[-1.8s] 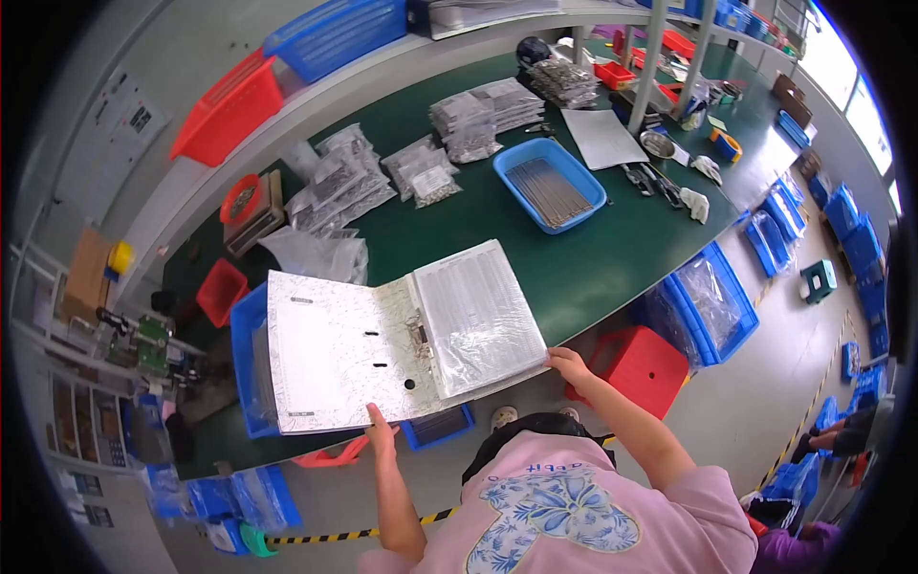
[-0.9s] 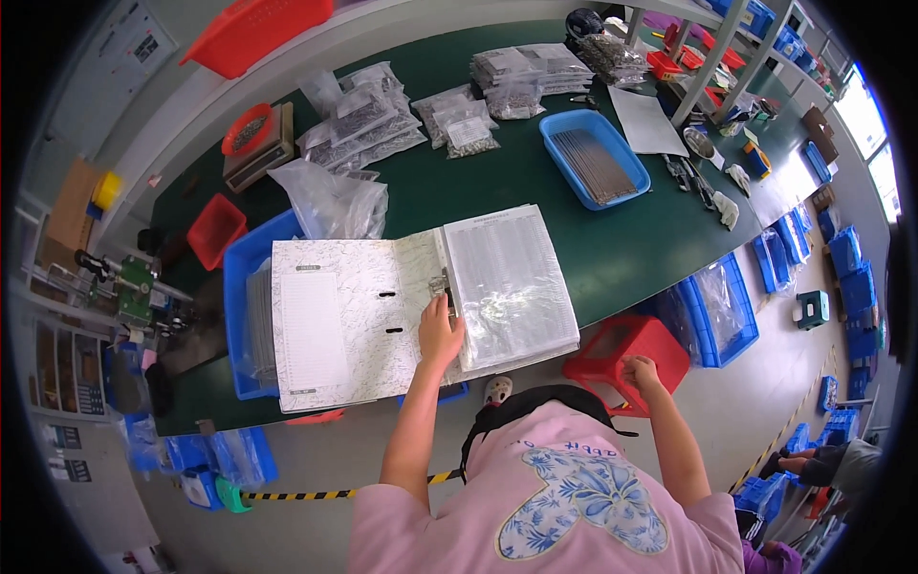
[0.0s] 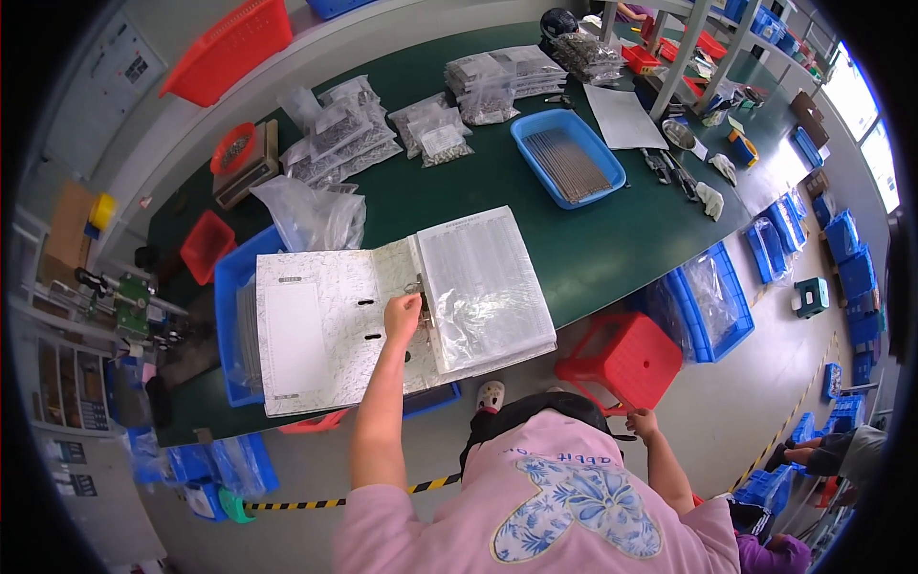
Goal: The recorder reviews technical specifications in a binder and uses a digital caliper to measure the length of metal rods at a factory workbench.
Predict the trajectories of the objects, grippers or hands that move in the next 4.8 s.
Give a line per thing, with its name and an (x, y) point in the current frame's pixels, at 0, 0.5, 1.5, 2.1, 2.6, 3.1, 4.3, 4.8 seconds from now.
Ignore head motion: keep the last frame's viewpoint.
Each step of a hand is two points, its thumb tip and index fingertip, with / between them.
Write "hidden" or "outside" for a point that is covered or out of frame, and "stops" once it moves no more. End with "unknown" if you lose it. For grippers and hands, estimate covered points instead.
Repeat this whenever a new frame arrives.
white ring binder with sleeved pages: (406, 311) (401, 316) (427, 297) stops
left hand: (423, 298)/(420, 297) (410, 298)/(409, 310) (409, 331)/(401, 322) (411, 334)/(398, 324) (399, 331)/(397, 325) (402, 338)/(389, 325) (516, 333)/(509, 311) (515, 334)/(508, 312)
right hand: (628, 415)/(626, 416) (630, 321)/(628, 317) (574, 228)/(592, 222) stops

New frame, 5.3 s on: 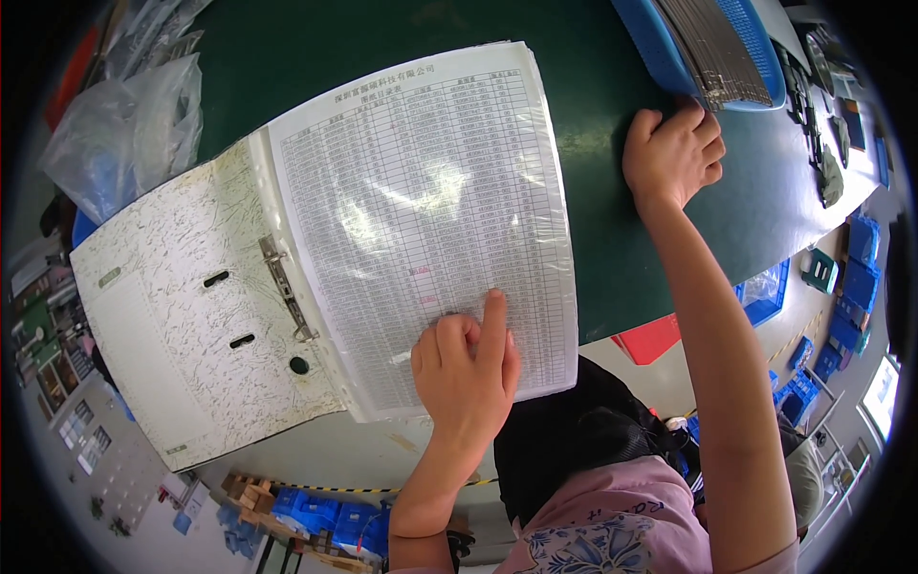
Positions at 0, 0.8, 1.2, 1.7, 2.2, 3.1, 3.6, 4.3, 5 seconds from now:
left hand: (498, 336)/(497, 295) (501, 347)/(509, 293) (512, 338)/(510, 293) (567, 318)/(526, 293) (185, 420)/(163, 385) (464, 323)/(446, 296) (532, 363)/(472, 315) (225, 391)/(209, 389) (242, 383)/(208, 386)

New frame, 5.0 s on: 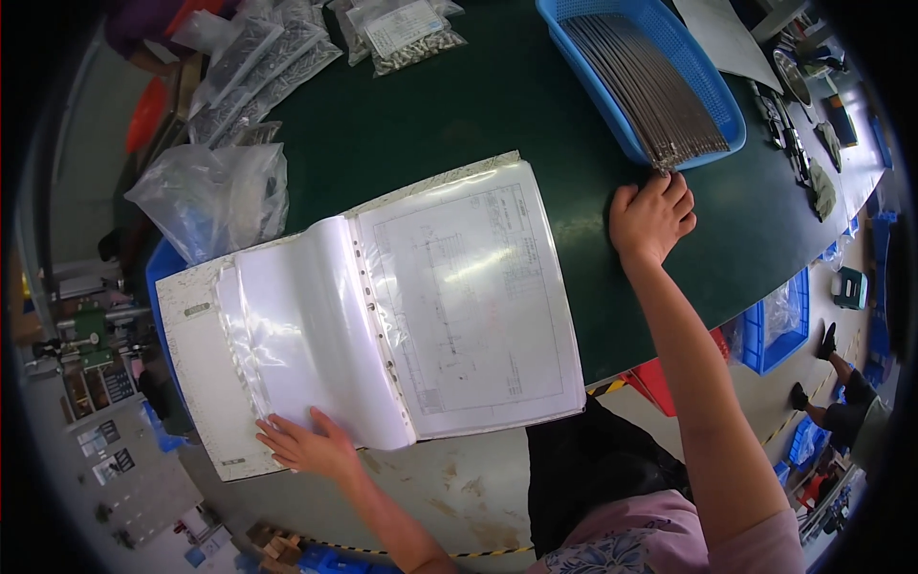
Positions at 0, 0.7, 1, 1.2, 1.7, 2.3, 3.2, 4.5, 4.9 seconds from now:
left hand: (301, 420)/(270, 417) (517, 428)/(497, 397) (308, 432)/(265, 452) (319, 426)/(276, 440) (546, 412)/(544, 378) (564, 397)/(556, 381) (405, 372)/(374, 346) (363, 347)/(364, 325) (351, 424)/(316, 401)

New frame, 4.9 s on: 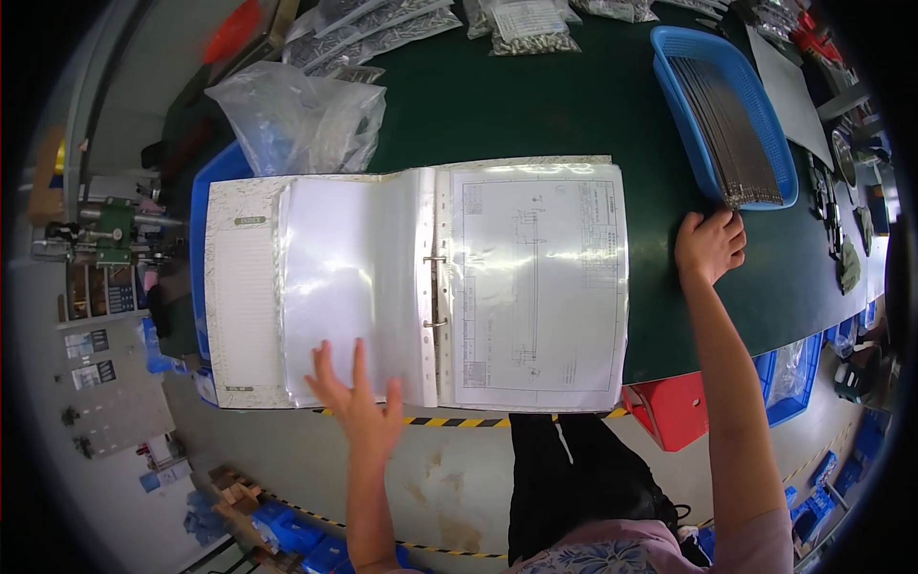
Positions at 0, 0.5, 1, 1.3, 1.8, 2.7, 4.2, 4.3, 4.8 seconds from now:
white ring binder with sleeved pages: (423, 287) (422, 279) (412, 276) (417, 274) (421, 274) (408, 262) (514, 169) stops
left hand: (379, 380)/(350, 347) (322, 347)/(298, 341) (332, 398)/(318, 391) (376, 383)/(388, 382) (365, 374)/(377, 375) (347, 346)/(336, 326) (389, 332)/(368, 308) (366, 332)/(345, 321) (443, 396)/(445, 396)
right hand: (697, 213)/(721, 212) (440, 330)/(451, 279) (422, 334)/(431, 290) (442, 323)/(438, 300) (432, 305)/(425, 259) (582, 333)/(618, 337) (713, 290)/(742, 277) (726, 293)/(753, 280) (753, 316)/(777, 294)

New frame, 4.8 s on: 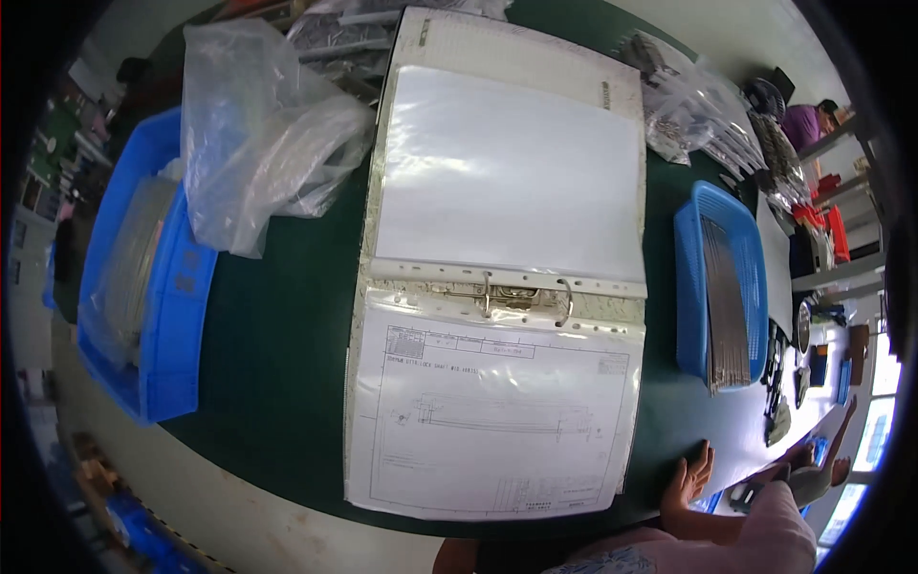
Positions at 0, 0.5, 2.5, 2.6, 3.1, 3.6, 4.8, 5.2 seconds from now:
white ring binder with sleeved pages: (502, 284) (502, 284) (540, 261) (537, 264) (538, 280) stops
blue basket of metal rods: (720, 287) (720, 287) (742, 309) (731, 297) (721, 328) stops
white work glove: (779, 423) (779, 423) (779, 423) (779, 423) (779, 423) (805, 399) (724, 333) (774, 320)
left hand: (335, 476)/(335, 473) (390, 500)/(389, 497) (414, 467)/(359, 460) (403, 466)/(356, 460) (409, 414)/(348, 392) (758, 408)/(782, 361) (715, 300)/(710, 290) (757, 328)/(749, 321)
right hand: (681, 460)/(708, 443) (691, 460)/(718, 443) (718, 371)/(746, 345) (707, 363)/(733, 328) (738, 394)/(766, 372) (798, 395)/(802, 388) (740, 306)/(731, 301) (748, 283)/(742, 292)

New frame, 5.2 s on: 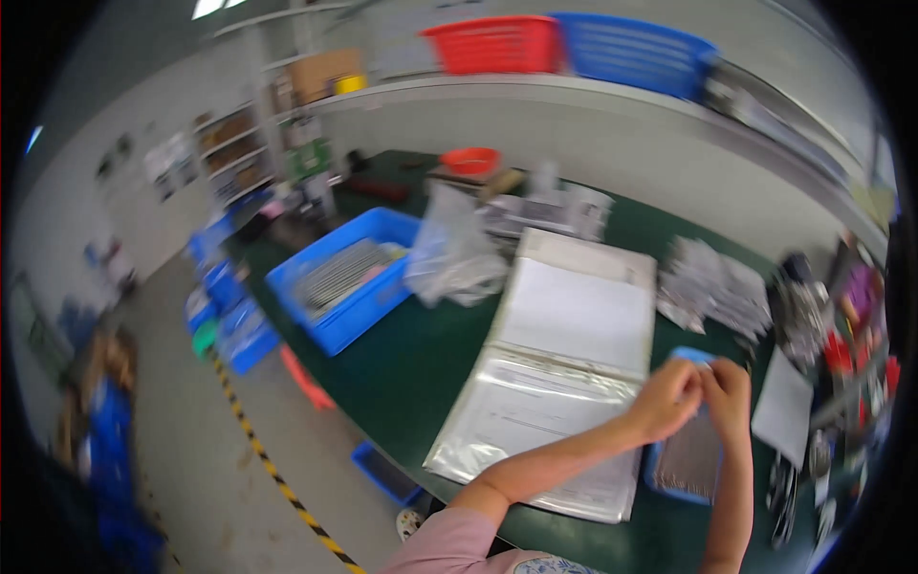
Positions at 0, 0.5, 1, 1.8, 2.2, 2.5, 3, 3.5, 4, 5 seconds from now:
white work glove: (703, 373) (662, 350) (649, 338) (650, 393) (662, 385) (689, 370) (666, 354) (630, 357) (614, 374) (640, 388)
left hand: (700, 391)/(693, 388) (676, 373)/(685, 365) (647, 330)/(661, 324) (678, 374)/(684, 392) (674, 338)/(694, 379) (683, 317)/(726, 356) (666, 297)/(698, 304) (644, 307)/(656, 301) (646, 319)/(632, 313) (666, 400)/(676, 352)
right hand: (701, 371)/(702, 383) (646, 371)/(651, 376) (608, 383)/(622, 381) (679, 390)/(689, 384) (703, 381)/(700, 388) (723, 378)/(738, 378) (624, 403)/(639, 403) (584, 428)/(602, 423) (578, 440)/(587, 434) (563, 424)/(576, 418)

